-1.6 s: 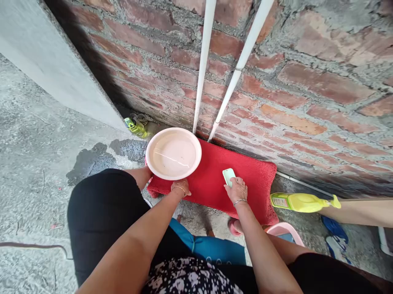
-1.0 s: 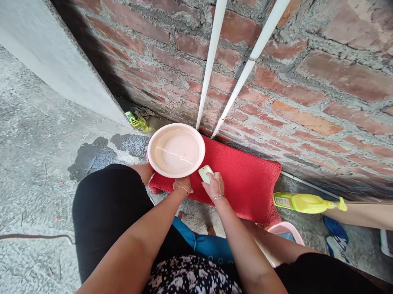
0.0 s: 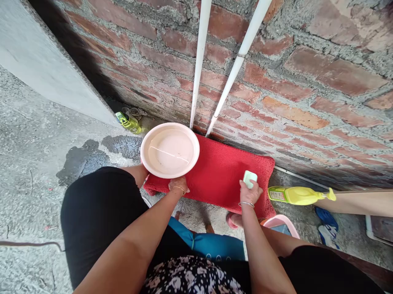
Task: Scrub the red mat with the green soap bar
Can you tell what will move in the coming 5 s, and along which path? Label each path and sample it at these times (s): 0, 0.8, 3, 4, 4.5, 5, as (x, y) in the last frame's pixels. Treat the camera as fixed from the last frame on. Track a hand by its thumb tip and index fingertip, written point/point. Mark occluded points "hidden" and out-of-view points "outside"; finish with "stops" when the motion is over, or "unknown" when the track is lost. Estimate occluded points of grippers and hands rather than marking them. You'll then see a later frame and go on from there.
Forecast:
pale green soap bar: (250, 179) (249, 174) (258, 163) (221, 153) (234, 159) (203, 168)
right hand: (242, 180)/(249, 178) (238, 174)/(244, 172) (250, 163)/(257, 163) (218, 158)/(223, 154) (229, 165)/(234, 161) (202, 176)/(205, 169)

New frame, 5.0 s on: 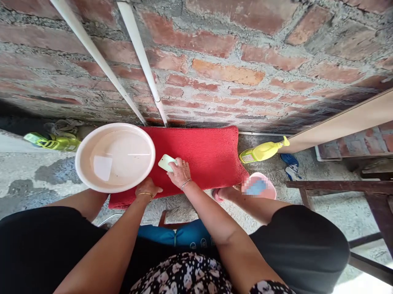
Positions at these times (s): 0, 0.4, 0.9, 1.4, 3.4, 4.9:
pale green soap bar: (167, 163) (218, 157) (181, 172) (195, 174) (222, 166) (167, 175)
left hand: (162, 190)/(154, 184) (163, 190)/(154, 184) (163, 192)/(155, 184) (162, 192)/(155, 184) outside/(226, 276) (122, 172)/(126, 160)
right hand: (169, 172)/(171, 164) (213, 163)/(218, 159) (182, 183)/(183, 174) (194, 183)/(197, 175) (216, 172)/(221, 168) (160, 182)/(169, 172)

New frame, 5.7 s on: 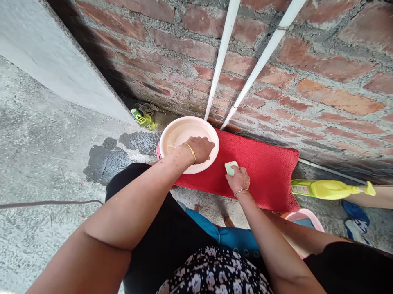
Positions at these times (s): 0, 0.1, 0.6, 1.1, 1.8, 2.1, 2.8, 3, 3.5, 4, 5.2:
pale green soap bar: (232, 168) (228, 167) (262, 180) (235, 181) (266, 198) (248, 186) (252, 179) (282, 192) (271, 180) (260, 180) (247, 185)
left hand: (209, 158)/(210, 149) (209, 158)/(210, 150) (212, 158)/(213, 150) (216, 167)/(216, 159) (219, 161)/(219, 155) (230, 170)/(233, 165) (221, 187)/(225, 168) (219, 186)/(222, 165) (217, 184)/(219, 163) unknown
right hand: (226, 174)/(230, 166) (222, 173)/(226, 166) (255, 183)/(262, 179) (234, 192)/(237, 183) (261, 205)/(264, 197) (246, 197)/(250, 187) (250, 189)/(254, 179) (274, 196)/(280, 191) (266, 185)/(271, 179) (258, 188)/(262, 181) (247, 195)/(250, 186)

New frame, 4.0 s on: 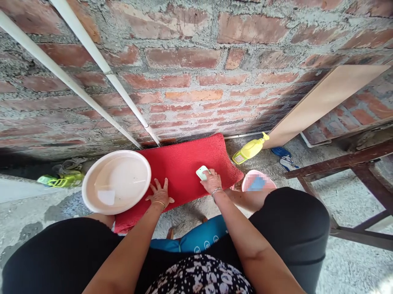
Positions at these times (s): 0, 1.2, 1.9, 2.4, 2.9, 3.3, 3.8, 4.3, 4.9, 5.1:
pale green soap bar: (203, 173) (196, 183) (196, 181) (202, 178) (202, 178) (202, 178) (192, 179) (199, 177) (182, 181) (182, 181)
right hand: (204, 181)/(205, 173) (199, 192)/(198, 183) (198, 190)/(198, 182) (201, 187)/(203, 179) unknown

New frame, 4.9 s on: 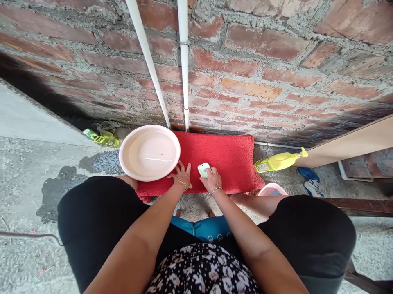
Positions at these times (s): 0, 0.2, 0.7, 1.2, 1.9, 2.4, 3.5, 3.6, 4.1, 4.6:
pale green soap bar: (204, 170) (204, 170) (200, 169) (197, 163) (202, 165) (220, 160) (196, 163) (199, 163) (216, 160) (208, 159)
left hand: (192, 188)/(189, 163) (192, 188)/(189, 164) (192, 188)/(190, 163) (191, 186)/(189, 164) (181, 188)/(179, 170) (189, 184)/(185, 162) (191, 186)/(185, 162) (191, 186)/(185, 162) (190, 184)/(185, 161) (188, 180)/(183, 161)
right hand: (201, 178)/(204, 171) (200, 177)/(204, 171) (198, 178)/(201, 171) (195, 172)/(199, 164) (201, 173)/(203, 166) (214, 165)/(219, 161) (196, 172)/(196, 163) (198, 172)/(199, 163) (212, 167)/(216, 160) (209, 166)/(208, 159)

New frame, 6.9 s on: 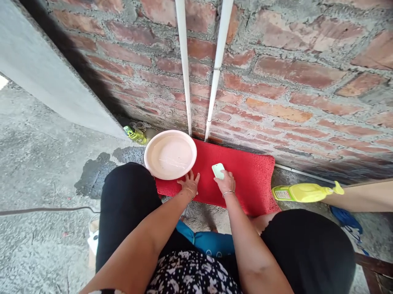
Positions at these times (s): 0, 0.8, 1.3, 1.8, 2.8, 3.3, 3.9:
pale green soap bar: (219, 171) (214, 170) (197, 175) (201, 178) (210, 173) (238, 179) (248, 178)
left hand: (197, 195)/(199, 173) (197, 195)/(199, 174) (185, 191)/(188, 179) (187, 186)/(188, 180) (202, 194)/(200, 171) stops
right hand: (215, 178)/(220, 171) (210, 178)/(215, 171) (197, 184)/(200, 175) (201, 186)/(204, 178) (209, 182)/(212, 174) (231, 184)/(239, 180) (240, 182)/(248, 180)

